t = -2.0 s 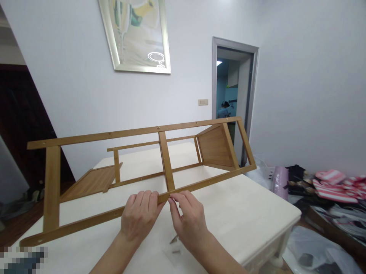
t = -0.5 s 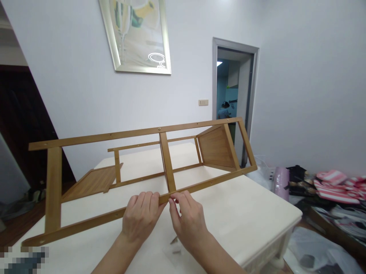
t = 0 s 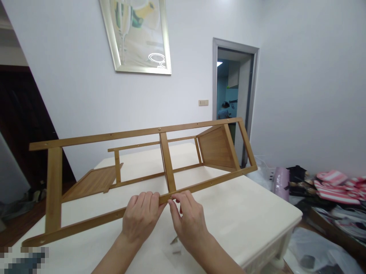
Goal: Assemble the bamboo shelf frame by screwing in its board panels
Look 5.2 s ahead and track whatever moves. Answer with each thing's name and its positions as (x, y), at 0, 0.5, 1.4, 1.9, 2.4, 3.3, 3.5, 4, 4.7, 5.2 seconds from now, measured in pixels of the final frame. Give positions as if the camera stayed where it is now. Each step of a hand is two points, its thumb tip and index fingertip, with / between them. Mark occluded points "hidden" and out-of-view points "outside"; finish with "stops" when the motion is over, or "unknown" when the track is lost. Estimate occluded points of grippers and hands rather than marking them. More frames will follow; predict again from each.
bamboo shelf frame: (167, 162) (167, 162) (168, 163) (168, 163) (169, 163) (171, 170) (174, 173) (175, 175) stops
L-shaped metal hex key: hidden hidden hidden hidden hidden (193, 217) (193, 217) (195, 218) (187, 222) (187, 230)
left hand: (166, 198)/(157, 198) (166, 199)/(158, 199) (166, 199)/(158, 199) (167, 200)/(159, 198) (167, 201)/(159, 200) (170, 208)/(163, 213) (172, 213)/(166, 216) (172, 217)/(167, 219) stops
right hand: (173, 201)/(172, 198) (175, 201)/(170, 201) (177, 202)/(171, 205) (171, 202)/(177, 211) (178, 205)/(171, 203) (208, 218)/(207, 221) (204, 224)/(199, 222) (203, 223)/(199, 228) (195, 225)/(186, 227) (193, 228)/(188, 233)

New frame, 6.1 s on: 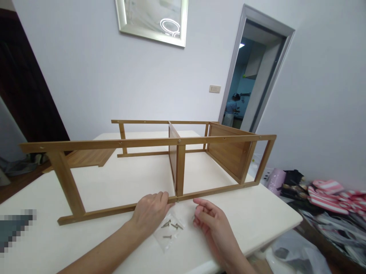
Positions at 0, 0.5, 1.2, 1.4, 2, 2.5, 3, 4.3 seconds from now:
L-shaped metal hex key: (196, 218) (190, 219) (192, 218) (192, 220) (193, 220) (193, 217) (183, 205) (181, 205)
left hand: (170, 200)/(163, 202) (169, 199)/(167, 197) (175, 207)/(174, 212) (159, 201)/(162, 204) (162, 196)/(167, 202) (161, 197)/(166, 200) (161, 197)/(167, 201) (162, 200)/(168, 203)
right hand: (195, 210)/(194, 203) (194, 211)/(194, 199) (196, 211)/(194, 196) (196, 212)/(195, 196) (198, 210)/(196, 195) (201, 205)/(198, 205) (187, 215)/(182, 214) (187, 218)/(180, 214)

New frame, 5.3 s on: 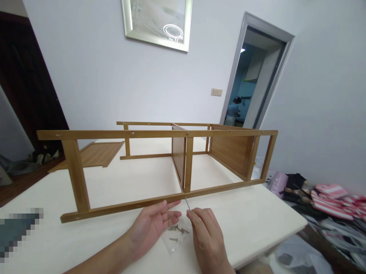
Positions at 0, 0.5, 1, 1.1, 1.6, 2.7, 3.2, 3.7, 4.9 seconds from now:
right hand: (193, 218)/(186, 213) (194, 217)/(186, 213) (193, 217)/(186, 212) (193, 217)/(186, 210) (199, 218)/(187, 209) (194, 221)/(185, 211) (197, 224)/(184, 209) (192, 220)/(186, 210) (191, 210)/(185, 203)

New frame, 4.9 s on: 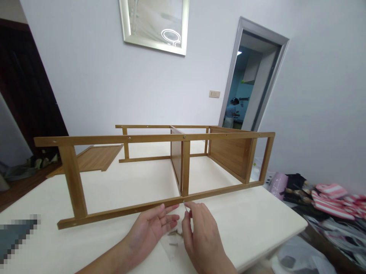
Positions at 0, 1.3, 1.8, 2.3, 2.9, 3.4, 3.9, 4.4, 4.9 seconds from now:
right hand: (189, 214)/(183, 207) (193, 220)/(190, 212) (198, 225)/(183, 215) (196, 222)/(186, 215) (187, 221)/(184, 213) (185, 220)/(184, 217) (188, 212)/(186, 222) (192, 210)/(191, 222) (192, 215)/(189, 221)

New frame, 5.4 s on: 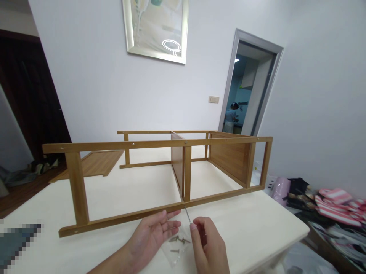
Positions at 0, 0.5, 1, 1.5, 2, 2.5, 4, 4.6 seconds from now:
right hand: (194, 226)/(193, 227) (193, 225)/(193, 232) (192, 223)/(192, 235) (189, 218)/(187, 225) (193, 216)/(190, 224) (189, 222)/(189, 227) (192, 215)/(190, 227) (193, 224)/(194, 223)

